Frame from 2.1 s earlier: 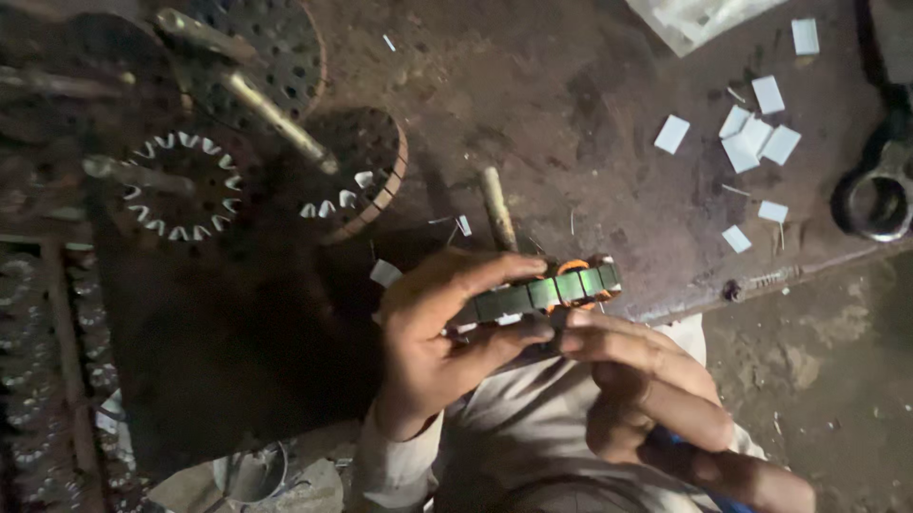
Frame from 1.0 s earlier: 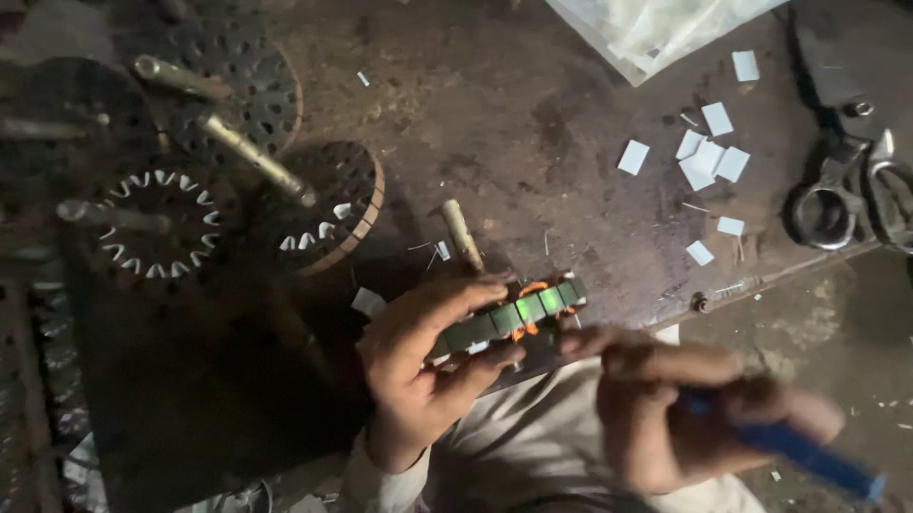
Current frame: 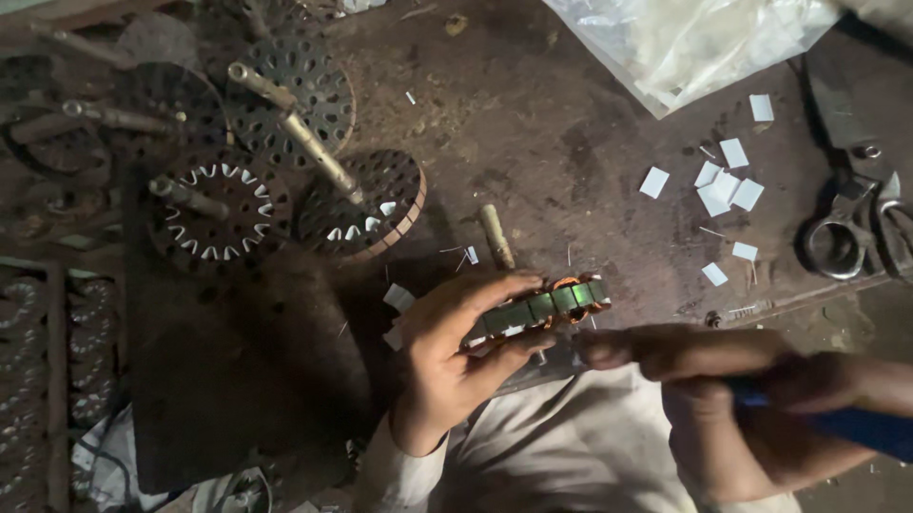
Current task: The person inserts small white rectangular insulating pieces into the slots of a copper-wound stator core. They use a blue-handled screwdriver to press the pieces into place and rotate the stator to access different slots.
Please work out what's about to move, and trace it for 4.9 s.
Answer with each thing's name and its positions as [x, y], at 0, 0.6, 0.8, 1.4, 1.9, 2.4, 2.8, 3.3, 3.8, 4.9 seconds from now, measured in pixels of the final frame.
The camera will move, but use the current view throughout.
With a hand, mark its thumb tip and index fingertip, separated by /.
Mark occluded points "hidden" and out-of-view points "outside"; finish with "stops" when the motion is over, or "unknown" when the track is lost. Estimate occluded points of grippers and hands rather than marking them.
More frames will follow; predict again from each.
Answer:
copper-wound stator with shaft: [522, 312] [526, 311] [521, 310] [502, 277] [513, 283] stops
blue-handled screwdriver: [745, 392] [690, 362] [686, 349] [629, 264] [591, 301] stops
small white insulating piece: [394, 338] [394, 338] [394, 338] [394, 338] [394, 338] [408, 381] [383, 393] [394, 378] [387, 384] hidden
left hand: [538, 332]/[524, 278] [535, 332]/[528, 277] [539, 331]/[525, 276] [492, 252]/[468, 211] [424, 338]/[394, 307] [412, 417]/[406, 390] [374, 403]/[365, 394] [377, 408]/[370, 387] [379, 398]/[370, 377] [379, 291]/[372, 278]
right hand: [695, 363]/[761, 355] [646, 349]/[674, 328] [646, 361]/[700, 338] [623, 287]/[632, 251] [632, 334]/[643, 312] [447, 456]/[442, 450] [407, 414]/[397, 394] [405, 386]/[400, 375] [400, 392]/[402, 380] [461, 378]/[463, 362]

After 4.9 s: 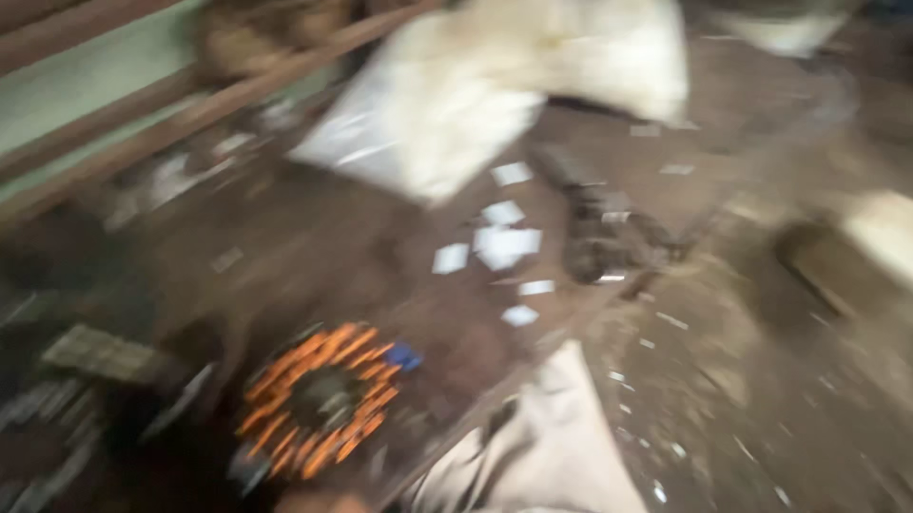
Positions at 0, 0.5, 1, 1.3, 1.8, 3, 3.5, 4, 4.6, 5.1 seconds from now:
copper-wound stator with shaft: [321, 399] [321, 399] [321, 399] [321, 399] [321, 399] [357, 452] [364, 449] [366, 444] [357, 452] [353, 455]
small white insulating piece: hidden hidden hidden hidden hidden [334, 482] [332, 464] [335, 458] [310, 481] [299, 487]

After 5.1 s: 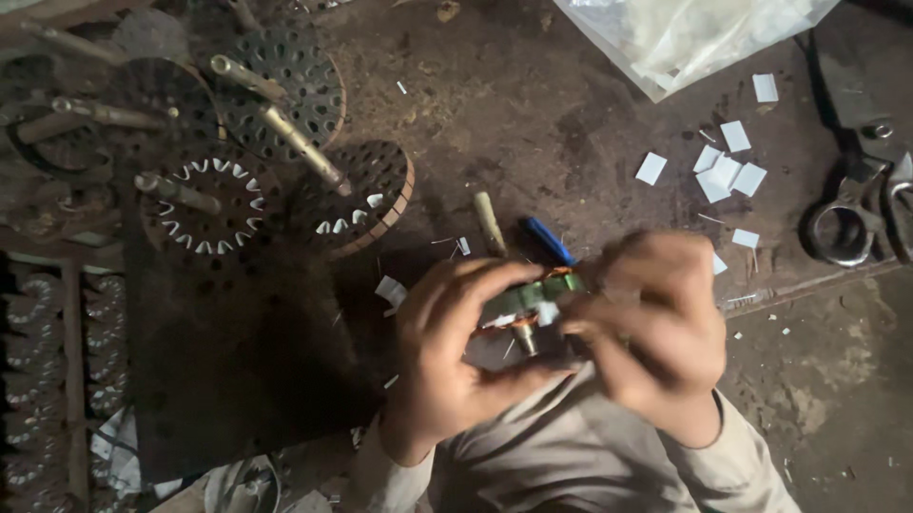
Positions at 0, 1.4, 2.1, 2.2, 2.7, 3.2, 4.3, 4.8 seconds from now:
copper-wound stator with shaft: [516, 299] [542, 365] [541, 326] [543, 325] [547, 342] [552, 346] [544, 344] [551, 348]
blue-handled screwdriver: [569, 261] [569, 261] [580, 248] [620, 238] [773, 393] [715, 450] [841, 381] [769, 379]
small white insulating piece: [546, 312] hidden [546, 353] [552, 352] [545, 386] [542, 392] [583, 390] [584, 386]
left hand: [564, 360]/[529, 274] [585, 434]/[544, 368] [564, 370]/[518, 295] [570, 376]/[520, 294] [584, 406]/[526, 311] [587, 400]/[547, 324] [604, 405]/[565, 337] [606, 411]/[570, 338]
right hand: [574, 334]/[581, 297] [579, 452]/[576, 358] [606, 282]/[616, 260] [625, 271]/[638, 246] [750, 409]/[767, 368] [638, 405]/[639, 403] [776, 368]/[847, 308] [739, 378]/[796, 342]

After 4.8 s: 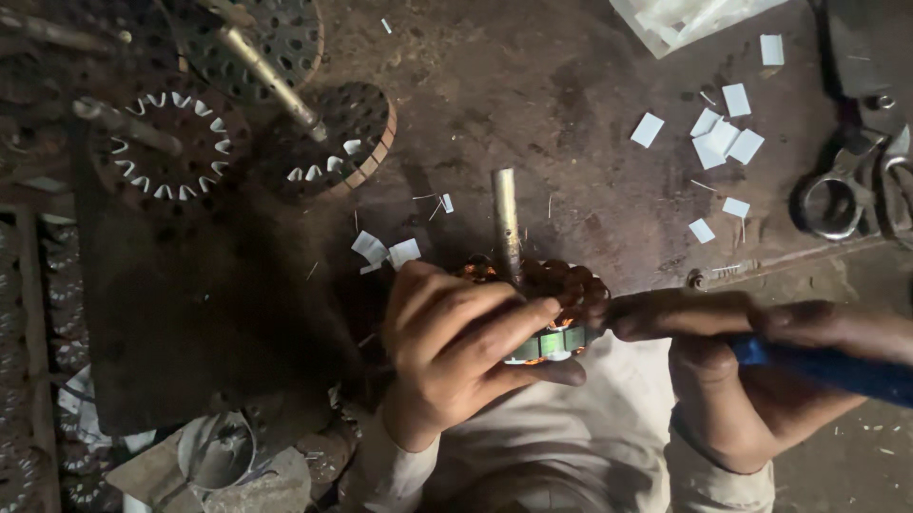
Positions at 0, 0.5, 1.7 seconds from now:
blue-handled screwdriver: [745, 349] [741, 330] [682, 318]
left hand: [579, 381]/[545, 306] [571, 393]/[545, 310] [568, 365]/[527, 298]
right hand: [717, 348]/[777, 312] [715, 341]/[762, 323] [639, 334]/[679, 300]

